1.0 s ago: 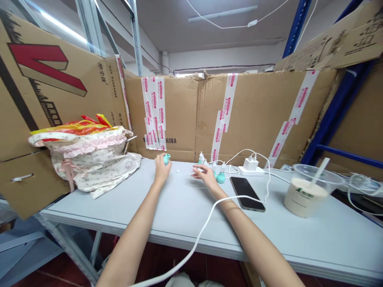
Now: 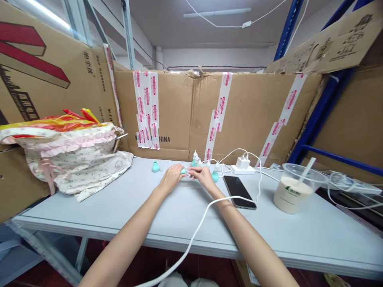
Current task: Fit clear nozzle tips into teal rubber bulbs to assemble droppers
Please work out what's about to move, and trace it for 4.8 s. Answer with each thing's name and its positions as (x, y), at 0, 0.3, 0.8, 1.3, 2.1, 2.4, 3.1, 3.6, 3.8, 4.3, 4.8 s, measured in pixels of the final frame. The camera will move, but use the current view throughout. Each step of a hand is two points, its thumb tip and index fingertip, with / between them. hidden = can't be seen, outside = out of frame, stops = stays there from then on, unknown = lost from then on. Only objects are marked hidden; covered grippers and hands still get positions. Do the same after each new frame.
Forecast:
teal rubber bulb: (183, 171) (185, 172) (185, 173) (185, 174) (184, 171) (186, 169) (192, 169) (222, 180) stops
clear nozzle: (189, 171) (189, 172) (190, 176) (191, 173) (190, 168) (188, 159) (191, 158) (224, 170) stops
left hand: (187, 175)/(185, 171) (188, 177)/(184, 174) (189, 179)/(185, 178) (188, 177)/(188, 174) (190, 172)/(189, 167) (177, 160)/(188, 159) (161, 157)/(163, 153) (150, 161)/(153, 159) (149, 162)/(153, 160) (153, 164)/(152, 161) (155, 165)/(153, 163)
right hand: (188, 171)/(186, 169) (188, 175)/(186, 172) (187, 180)/(188, 176) (187, 178)/(189, 171) (190, 168)/(189, 164) (183, 172)/(182, 164) (191, 174)/(192, 167) (222, 181)/(223, 178) (223, 181)/(225, 178) (222, 183)/(224, 181) (225, 184)/(227, 179)

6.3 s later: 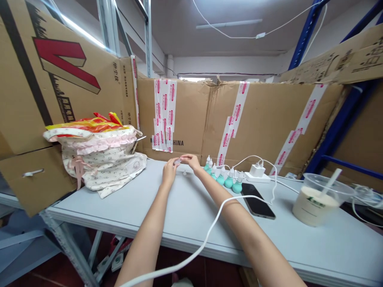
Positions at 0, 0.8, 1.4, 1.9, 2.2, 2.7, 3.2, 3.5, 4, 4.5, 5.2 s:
clear nozzle: (177, 162) (144, 163) (148, 157) (179, 164) (198, 177) (198, 180) (198, 180) (200, 180) (199, 177) (201, 178) (200, 180)
small white nozzle tip: (181, 159) hidden hidden (184, 161) (202, 176) hidden hidden hidden hidden hidden (203, 179)
left hand: (179, 164)/(179, 158) (146, 163)/(143, 161) (150, 157)/(149, 155) (178, 159)/(181, 163) (199, 171)/(201, 176) (200, 175)/(202, 181) (201, 174)/(203, 179) (204, 178)/(204, 178) (203, 176)/(202, 174) (204, 178)/(204, 180) (204, 177)/(205, 182)

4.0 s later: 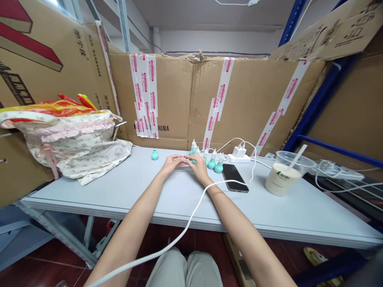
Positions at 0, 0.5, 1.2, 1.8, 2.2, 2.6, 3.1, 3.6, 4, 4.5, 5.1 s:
clear nozzle: (182, 159) (184, 161) (183, 163) (171, 152) (170, 151) (184, 157) (185, 158) (187, 160) (188, 164) (188, 161) (189, 160)
small white nozzle tip: hidden hidden (186, 161) (181, 159) (178, 157) (191, 154) (190, 154) (190, 160) (191, 164) (191, 161) hidden
left hand: (185, 159)/(185, 157) (187, 160)/(187, 163) (186, 160)/(188, 165) (170, 149)/(172, 150) (171, 149)/(173, 148) (185, 157)/(189, 157) (189, 161)/(190, 157) (187, 162)/(188, 163) (187, 165)/(187, 167) (187, 163)/(189, 165) (188, 159)/(189, 163)
right hand: (186, 160)/(184, 157) (187, 161)/(185, 159) (187, 161)/(185, 160) (173, 159)/(173, 154) (177, 157)/(177, 156) (192, 153)/(192, 151) (191, 154)/(190, 154) (189, 159)/(190, 160) (189, 163)/(194, 167) (188, 162)/(191, 162) (189, 159)/(188, 157)

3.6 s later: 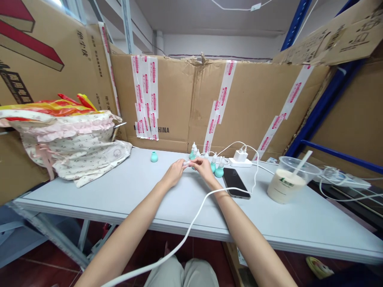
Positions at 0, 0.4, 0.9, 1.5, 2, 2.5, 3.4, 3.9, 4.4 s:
teal rubber bulb: (154, 157) (154, 157) (154, 157) (154, 157) (154, 157) (154, 157) (184, 164) (185, 169) (181, 164)
clear nozzle: (186, 163) (187, 167) (187, 164) (188, 163) (190, 163) (190, 162) (189, 164) (190, 170) (189, 165)
left hand: (187, 166)/(188, 166) (186, 168)/(186, 171) (187, 167)/(188, 168) (188, 162)/(189, 166) (177, 155)/(176, 151) (158, 159)/(150, 151) (187, 167)/(185, 166) (189, 175)/(185, 171) (188, 166)/(186, 164)
right hand: (188, 162)/(189, 163) (188, 167)/(193, 170) (188, 165)/(190, 166) (189, 162)/(188, 160) (188, 162)/(190, 161) (193, 158)/(188, 156) (189, 164)/(188, 163) (190, 172)/(188, 172) (189, 166)/(187, 165)

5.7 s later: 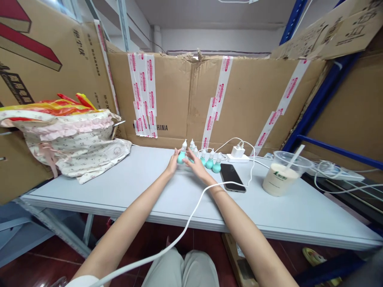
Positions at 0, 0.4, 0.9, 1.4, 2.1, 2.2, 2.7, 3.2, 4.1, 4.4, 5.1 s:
teal rubber bulb: (217, 167) (217, 167) (217, 167) (217, 167) (217, 167) (217, 167) (217, 167) (223, 157) (166, 152) (156, 151) (148, 153)
teal rubber bulb: (181, 158) (187, 160) (191, 161) (203, 163) (207, 169) stops
clear nozzle: (218, 159) (218, 159) (218, 159) (218, 159) (218, 159) (218, 159) (218, 158) (230, 151) (171, 147) (159, 146) (152, 153)
clear nozzle: (184, 147) (190, 150) (188, 151) (204, 154) (209, 159) stops
small white nozzle tip: (186, 142) (186, 144) (187, 146) hidden hidden hidden (211, 153) stops
left hand: (176, 149)/(186, 150) (173, 148)/(177, 145) (171, 151)/(173, 151) (173, 154)/(175, 154) (171, 154)/(173, 154) (171, 154)/(173, 154) (171, 153)/(173, 153) (174, 154)/(176, 152) (170, 152)/(167, 155) (161, 150)/(159, 151) (152, 153)/(150, 153)
right hand: (184, 158)/(187, 147) (183, 159)/(184, 161) (188, 163)/(189, 158) (202, 161)/(205, 160) (212, 152)/(214, 148) (220, 148)/(221, 147) (219, 151)/(220, 151) (228, 150)/(230, 148) (171, 145)/(170, 143) (175, 144)/(175, 139) (169, 156)/(172, 152)

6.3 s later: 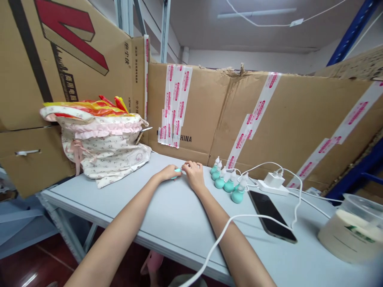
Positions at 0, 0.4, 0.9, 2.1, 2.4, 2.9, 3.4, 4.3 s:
teal rubber bulb: (178, 171) (179, 171) (178, 171) (173, 173) (174, 172) (174, 171) (173, 167) (171, 164)
clear nozzle: (184, 170) (184, 170) (184, 171) (179, 173) (180, 173) (180, 171) (181, 166) (178, 161)
left hand: (181, 174)/(179, 178) (183, 175)/(178, 178) (184, 175)/(178, 178) (179, 178)/(174, 179) (179, 178)/(175, 179) (181, 176)/(174, 178) (179, 170)/(174, 172) (178, 165)/(174, 168)
right hand: (184, 169)/(183, 168) (184, 168)/(185, 169) (185, 170)/(185, 168) (180, 172)/(180, 171) (180, 173)/(181, 172) (183, 167)/(181, 169) (186, 166)/(184, 164) (195, 156)/(196, 157)

